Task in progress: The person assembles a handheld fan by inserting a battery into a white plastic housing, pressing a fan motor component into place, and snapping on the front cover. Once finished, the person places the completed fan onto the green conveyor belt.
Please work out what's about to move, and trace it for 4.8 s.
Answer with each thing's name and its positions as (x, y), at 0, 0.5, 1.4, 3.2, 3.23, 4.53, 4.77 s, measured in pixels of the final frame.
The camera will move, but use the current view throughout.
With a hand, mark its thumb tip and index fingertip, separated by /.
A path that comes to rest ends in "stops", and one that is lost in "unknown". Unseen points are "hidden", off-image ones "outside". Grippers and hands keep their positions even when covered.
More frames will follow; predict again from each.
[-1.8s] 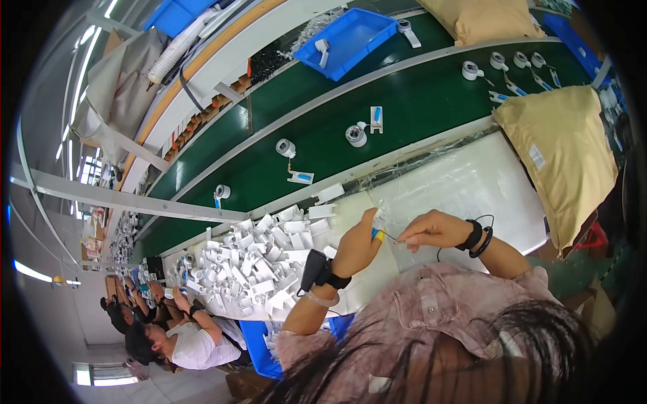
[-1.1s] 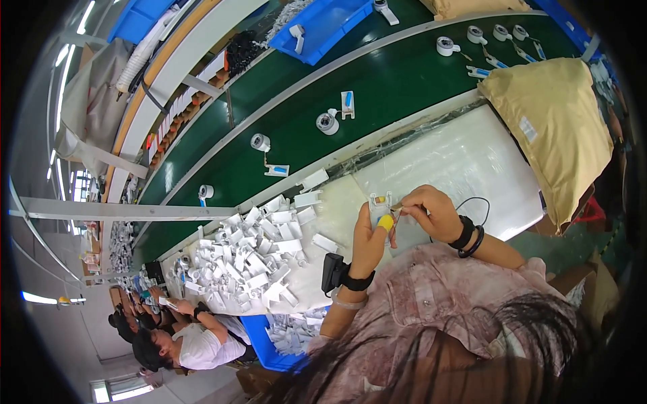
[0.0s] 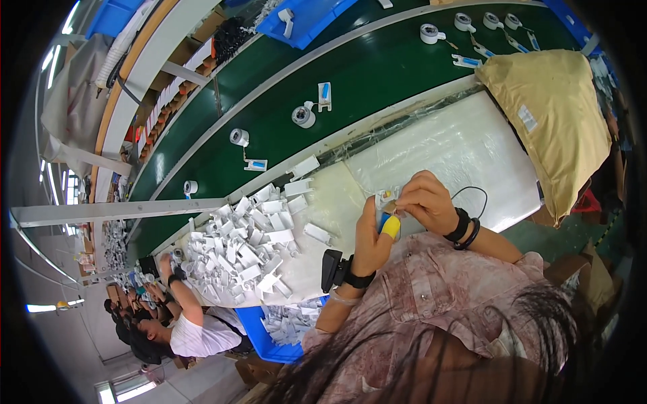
white handheld fan with blue battery: (390, 202) (388, 200) (382, 206) (384, 204) (383, 203) (277, 122) (277, 122)
white handheld fan with blue battery: (246, 149) (246, 149) (246, 149) (246, 149) (246, 149) (213, 184) (216, 184)
left hand: (390, 217)/(389, 195) (389, 210)/(388, 195) (395, 215)/(391, 205) (390, 216)/(392, 201) (390, 216)/(391, 201) (225, 187)/(223, 190) (210, 179)/(210, 177)
right hand: (401, 207)/(401, 202) (399, 207)/(398, 201) (393, 229)/(376, 199) (399, 217)/(396, 210) (398, 217)/(395, 211) (355, 161)/(350, 158) (371, 181)/(367, 178)

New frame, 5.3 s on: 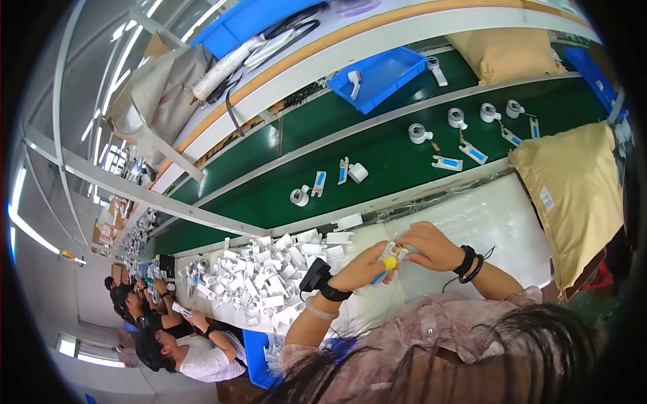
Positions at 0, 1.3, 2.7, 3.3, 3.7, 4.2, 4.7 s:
white handheld fan with blue battery: (391, 259) (462, 260) (473, 264) (468, 261) (463, 262) (462, 248) (459, 246)
left hand: (393, 257)/(397, 252) (442, 265)/(446, 254) (452, 279)/(455, 267) (451, 274)/(451, 262) (447, 274)/(447, 265) (445, 265)/(448, 257) (443, 271)/(442, 251)
right hand: (408, 256)/(399, 242) (464, 260)/(466, 256) (462, 273)/(465, 268) (460, 270)/(462, 266) (457, 272)/(460, 267) (454, 267)/(455, 260) (451, 268)/(454, 260)

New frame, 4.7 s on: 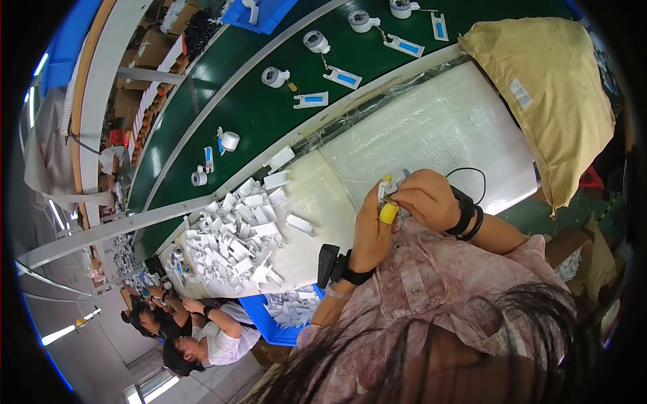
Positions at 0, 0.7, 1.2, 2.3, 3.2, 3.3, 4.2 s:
white handheld fan with blue battery: (392, 187) (387, 196) (390, 206) (268, 173) (191, 163) stops
white handheld fan with blue battery: (292, 89) (292, 89) (292, 89) (292, 89) (234, 128) (224, 138) (309, 254)
left hand: (390, 205)/(384, 178) (383, 204)/(387, 192) (390, 209)/(393, 193) (259, 170)/(265, 163) (288, 189)/(280, 180) (282, 188)/(270, 180) (356, 220)/(349, 200)
right hand: (397, 203)/(398, 195) (395, 204)/(394, 199) (401, 212)/(399, 208) (380, 202)/(374, 192) (264, 123)/(261, 119) (259, 131)/(259, 125) (379, 214)/(377, 207)

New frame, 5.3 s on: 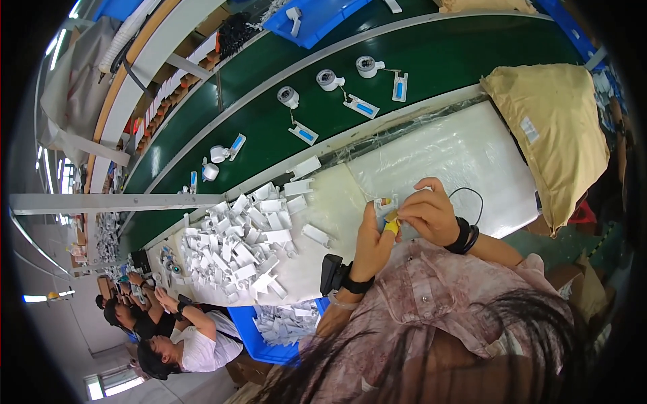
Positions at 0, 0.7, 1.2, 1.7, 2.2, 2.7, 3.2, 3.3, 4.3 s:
white handheld fan with blue battery: (390, 209) (389, 213) (388, 211) (388, 210) (374, 205) (394, 85) (372, 67) stops
white handheld fan with blue battery: (294, 115) (294, 115) (294, 115) (294, 115) (294, 115) (294, 115) (232, 106) (228, 107) (392, 195)
left hand: (390, 225)/(388, 202) (392, 227)/(391, 202) (394, 220)/(390, 205) (395, 219)/(392, 205) (382, 209)/(386, 194) (277, 153)/(269, 162) (276, 152)/(265, 156) (279, 152)/(266, 157) (380, 201)/(385, 189)
right hand: (404, 218)/(402, 213) (404, 217)/(403, 213) (405, 215)/(403, 212) (406, 216)/(405, 213) (398, 205)/(396, 202) (416, 85)/(416, 82) (395, 139)/(391, 133) (393, 153)/(390, 148) (401, 206)/(393, 196)

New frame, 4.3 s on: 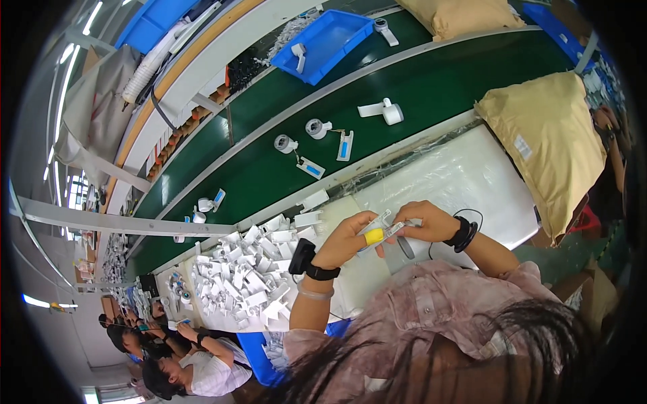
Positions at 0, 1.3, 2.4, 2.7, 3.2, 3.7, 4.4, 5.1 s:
white handheld fan with blue battery: (389, 229) (426, 230) (435, 231) (438, 229) (444, 226) (447, 227) (437, 225) (416, 229)
left hand: (381, 233)/(386, 222) (402, 234)/(400, 217) (409, 245)/(411, 229) (412, 241)/(412, 228) (414, 241)/(411, 225) (418, 243)/(411, 221) (414, 242)/(413, 226) (406, 243)/(406, 229)
right hand: (401, 236)/(394, 227) (420, 228)/(421, 222) (420, 234)/(422, 229) (419, 234)/(422, 228) (424, 239)/(426, 235) (425, 239)/(427, 235) (425, 239)/(425, 238) (415, 247)/(415, 242)

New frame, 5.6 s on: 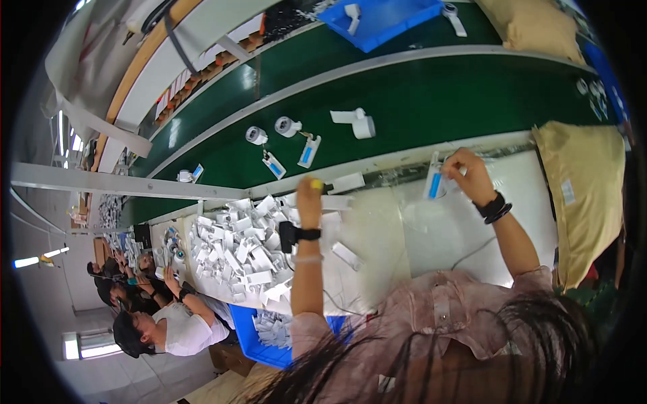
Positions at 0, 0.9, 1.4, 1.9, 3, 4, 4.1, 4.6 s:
white handheld fan with blue battery: (439, 176) (422, 112) stops
white handheld fan with blue battery: (265, 150) (288, 174) (398, 252) (422, 232) (441, 240) (440, 241) (440, 242) (429, 231)
left hand: (314, 187)/(310, 177) (279, 175)/(281, 170) (394, 266)/(397, 252) (414, 240)/(418, 221) (433, 260)/(437, 241) (433, 255)/(437, 236) (433, 254)/(437, 235) (420, 237)/(423, 220)
right hand: (447, 169)/(448, 169) (411, 211)/(407, 199) (422, 256)/(415, 244) (444, 246)/(443, 243) (447, 255)/(451, 253) (447, 254)/(451, 252) (447, 254)/(451, 251) (440, 237)/(440, 237)

